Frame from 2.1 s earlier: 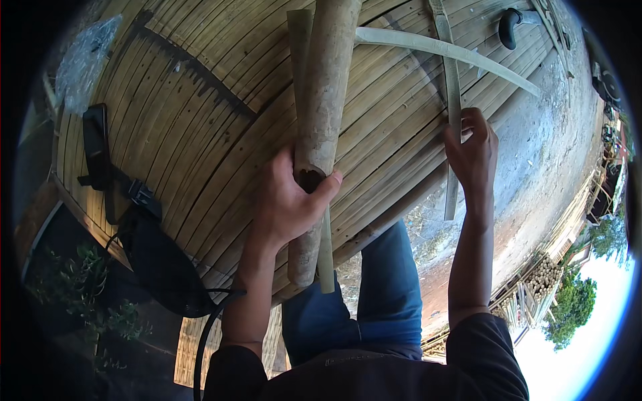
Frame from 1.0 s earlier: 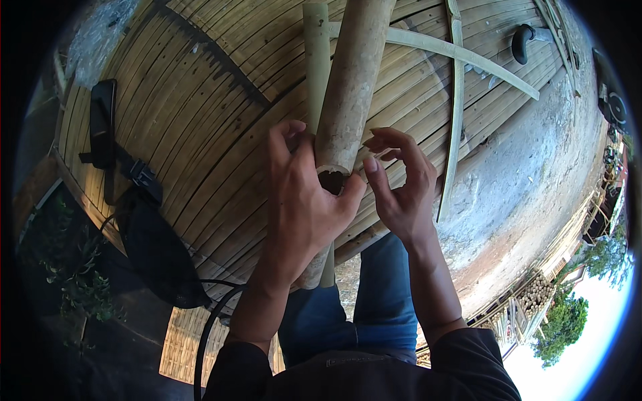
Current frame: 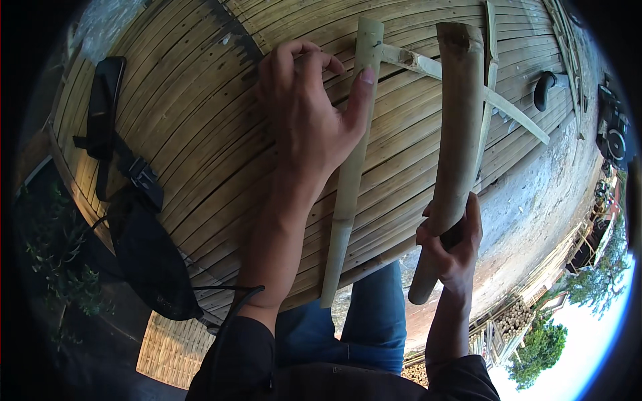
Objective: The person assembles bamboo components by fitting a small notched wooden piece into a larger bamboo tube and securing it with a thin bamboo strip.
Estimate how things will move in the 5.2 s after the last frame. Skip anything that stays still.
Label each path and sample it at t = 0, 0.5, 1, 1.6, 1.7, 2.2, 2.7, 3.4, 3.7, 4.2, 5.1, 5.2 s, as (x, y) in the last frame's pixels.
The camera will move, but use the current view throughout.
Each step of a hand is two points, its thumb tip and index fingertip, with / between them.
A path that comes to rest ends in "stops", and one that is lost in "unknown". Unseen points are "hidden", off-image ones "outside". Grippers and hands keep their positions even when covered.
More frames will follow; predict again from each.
thick bamboo tube: (454, 170) (442, 120) (445, 107) (470, 108) (470, 113) (465, 125) (504, 147) (483, 139) (513, 136) (533, 135) (474, 123) (541, 123)
greenish bamboo strip with nail: (351, 165) (354, 159) (354, 183) (371, 181) (373, 184) (399, 158) (426, 166) (432, 152) (435, 133) (437, 125) (434, 115) (439, 118)
left hand: (369, 74)/(337, 69) (370, 95)/(343, 101) (376, 100)/(352, 102) (382, 120)/(356, 127) (387, 119)/(361, 126) (409, 138)/(382, 136) (434, 138)/(412, 140) (438, 137)/(416, 134) (441, 135)/(417, 128) (443, 135)/(419, 123) stops
right hand: (419, 229)/(444, 195) (420, 177)/(456, 132) (425, 154)/(453, 108) (448, 168)/(473, 130) (451, 172)/(475, 135) (446, 186)/(470, 152) (481, 197)/(501, 170) (463, 186)/(487, 151) (478, 184)/(503, 156) (482, 184)/(504, 167) (468, 176)/(486, 157) (485, 173)/(509, 158)

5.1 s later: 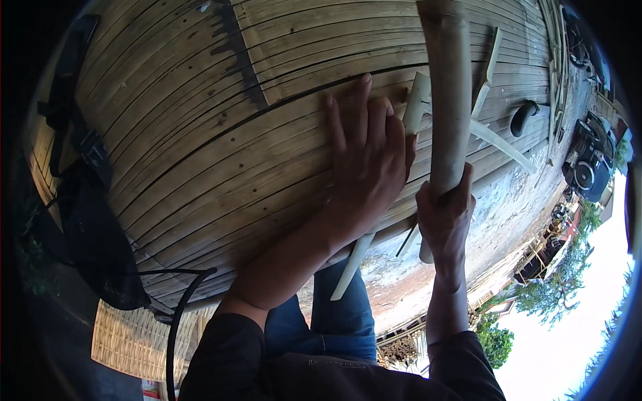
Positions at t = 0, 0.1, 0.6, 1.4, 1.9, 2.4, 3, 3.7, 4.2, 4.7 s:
thick bamboo tube: (449, 135) (521, 151) (457, 135) (500, 135) (530, 164) (499, 140) (509, 162) (471, 74) (457, 65) (469, 68)
greenish bamboo strip with nail: (411, 120) (417, 125) (412, 124) (411, 122) (418, 124) (413, 123) (420, 135) (406, 114) (400, 106) (407, 112)
pale notched bamboo strip: (480, 130) (480, 130) (480, 130) (480, 130) (480, 130) (480, 130) (480, 130) (438, 74) (424, 65) (434, 64)
left hand: (415, 141)/(391, 127) (417, 137)/(394, 123) (413, 142)/(390, 124) (413, 135)/(391, 122) (416, 149)/(392, 129) (414, 137)/(390, 121) (421, 148)/(400, 138) (403, 129)/(387, 125) (401, 127)/(385, 111) (405, 130)/(389, 117)
right hand: (434, 185)/(455, 170) (453, 187)/(481, 177) (442, 182)/(462, 168) (439, 185)/(458, 173) (446, 200)/(461, 190) (441, 193)/(457, 185) (449, 195)/(462, 186) (430, 81)/(444, 65) (420, 75)/(431, 65) (432, 76)/(439, 65)

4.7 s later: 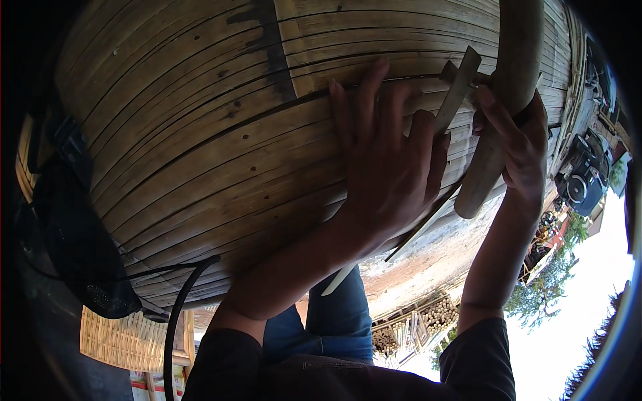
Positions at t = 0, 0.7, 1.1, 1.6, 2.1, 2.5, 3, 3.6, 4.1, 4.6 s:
thick bamboo tube: (515, 90) (518, 94) (503, 90) (498, 96) (520, 115) (500, 110) (502, 112) (501, 119) (507, 122) (492, 199)
greenish bamboo strip with nail: (442, 122) (434, 147) (433, 124) (432, 112) (431, 106) (416, 98) (383, 187) (385, 186) (383, 188) (383, 180)
pale notched bamboo strip: (483, 79) (483, 94) (466, 87) (466, 83) (475, 125) (462, 120) (468, 118) (467, 118) (475, 121) (482, 123)
left hand: (436, 141)/(422, 125) (458, 129)/(438, 91) (445, 118)/(436, 80) (440, 113)/(431, 88) (434, 111)/(424, 81) (423, 106)/(403, 66) (412, 108)/(395, 79) (411, 108)/(390, 97) (410, 106)/(389, 94) (409, 113)/(383, 108)
right hand: (478, 91)/(481, 77) (482, 102)/(484, 85) (467, 102)/(471, 79) (462, 104)/(468, 77) (470, 136)/(492, 101) (462, 128)/(483, 110) (465, 124)/(485, 106) (452, 141)/(482, 122) (465, 136)/(487, 124) (528, 164)/(500, 138)

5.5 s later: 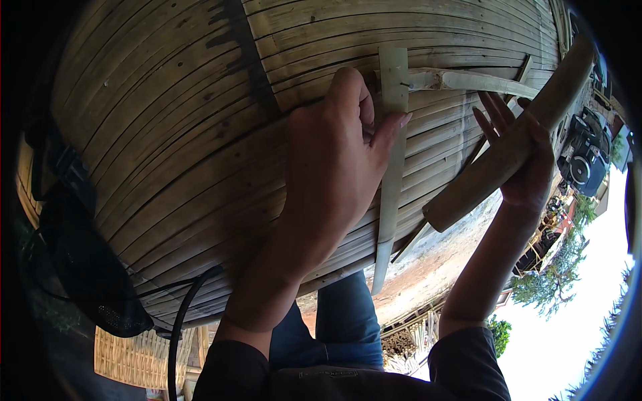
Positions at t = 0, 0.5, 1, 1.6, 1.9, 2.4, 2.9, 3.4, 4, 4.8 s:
thick bamboo tube: (519, 143) (520, 139) (487, 124) (487, 126) (542, 148) (459, 117) (498, 132) (569, 172) (563, 168) (538, 116)
greenish bamboo strip with nail: (392, 175) (394, 180) (397, 183) (397, 192) (402, 194) (395, 203) (392, 209) (394, 219) (388, 230) (476, 140)
pale notched bamboo strip: (481, 82) (453, 80) (453, 80) (453, 80) (453, 80) (453, 80) (453, 80) (453, 80) (453, 80) (499, 121)
left hand: (404, 119)/(365, 125) (407, 116)/(368, 123) (409, 114)/(379, 118) (410, 116)/(378, 130) (411, 119)/(383, 128) (413, 112)/(387, 118) (414, 115)/(388, 126) (419, 111)/(392, 118) (419, 110)/(396, 117) (467, 175)/(462, 166)
right hand: (533, 116)/(511, 94) (509, 142)/(499, 113) (433, 167)/(481, 135) (434, 171)/(475, 138) (449, 176)/(493, 146) (434, 176)/(475, 147) (450, 171)/(485, 149) (469, 177)/(524, 162) (467, 171)/(519, 157) (528, 112)/(516, 100)

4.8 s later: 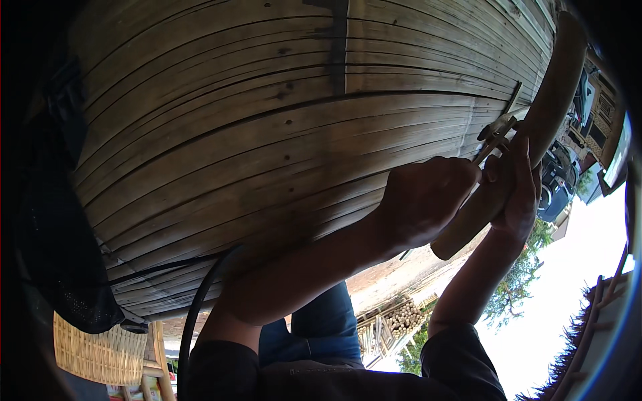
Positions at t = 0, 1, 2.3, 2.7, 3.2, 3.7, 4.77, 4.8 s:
thick bamboo tube: (529, 145) (565, 172) (511, 132) (520, 159) (559, 321) (504, 360) (430, 382) (430, 383)
greenish bamboo strip with nail: (481, 155) (484, 218) (468, 146) (465, 150) (500, 322) (512, 352) (487, 351) (486, 351)
pale notched bamboo strip: (502, 143) (526, 152) (478, 126) (568, 144) (539, 321) (522, 351) (441, 379) (440, 380)
left hand: (467, 182)/(470, 173) (483, 227)/(478, 193) (467, 161)/(456, 145) (468, 166)/(464, 152) (508, 321)/(514, 306) (517, 355)/(520, 351) (488, 356)/(479, 349) (487, 357)/(477, 350)
right hand: (522, 141)/(511, 129) (534, 230)/(534, 162) (486, 151)/(482, 118) (489, 171)/(499, 128) (510, 350)/(534, 301) (474, 379)/(490, 350) (426, 386)/(430, 366) (424, 387)/(428, 368)

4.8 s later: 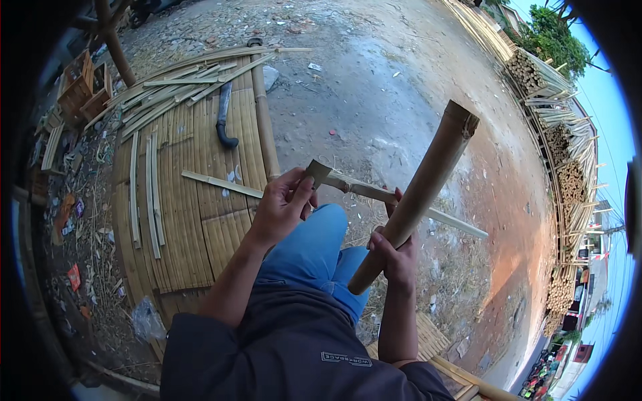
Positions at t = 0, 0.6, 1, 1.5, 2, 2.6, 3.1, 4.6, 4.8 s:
thick bamboo tube: (421, 192) (440, 241) (439, 248) (443, 234) (327, 179) (285, 168) (308, 171) (324, 182) (324, 185)
greenish bamboo strip with nail: (309, 180) (344, 215) (343, 215) (168, 265) (216, 188) (218, 165) (240, 174) (262, 166) (260, 170)
pale notched bamboo strip: (391, 197) (410, 243) (407, 247) (427, 206) (311, 173) (273, 162) (298, 171) (309, 181) (308, 180)
left hand: (311, 180)/(320, 181) (343, 218)/(348, 216) (342, 223)/(350, 216) (271, 62)/(288, 94) (260, 135)/(259, 146) (247, 138)/(248, 148) (265, 150)/(265, 160) (271, 155)/(268, 163) (273, 153)/(269, 163)
right hand: (373, 235)/(397, 197) (392, 276)/(420, 235) (392, 280)/(422, 234) (393, 256)/(409, 192) (303, 208)/(315, 182) (272, 187)/(279, 172) (301, 183)/(300, 170) (312, 199)/(320, 188) (312, 202)/(320, 190)

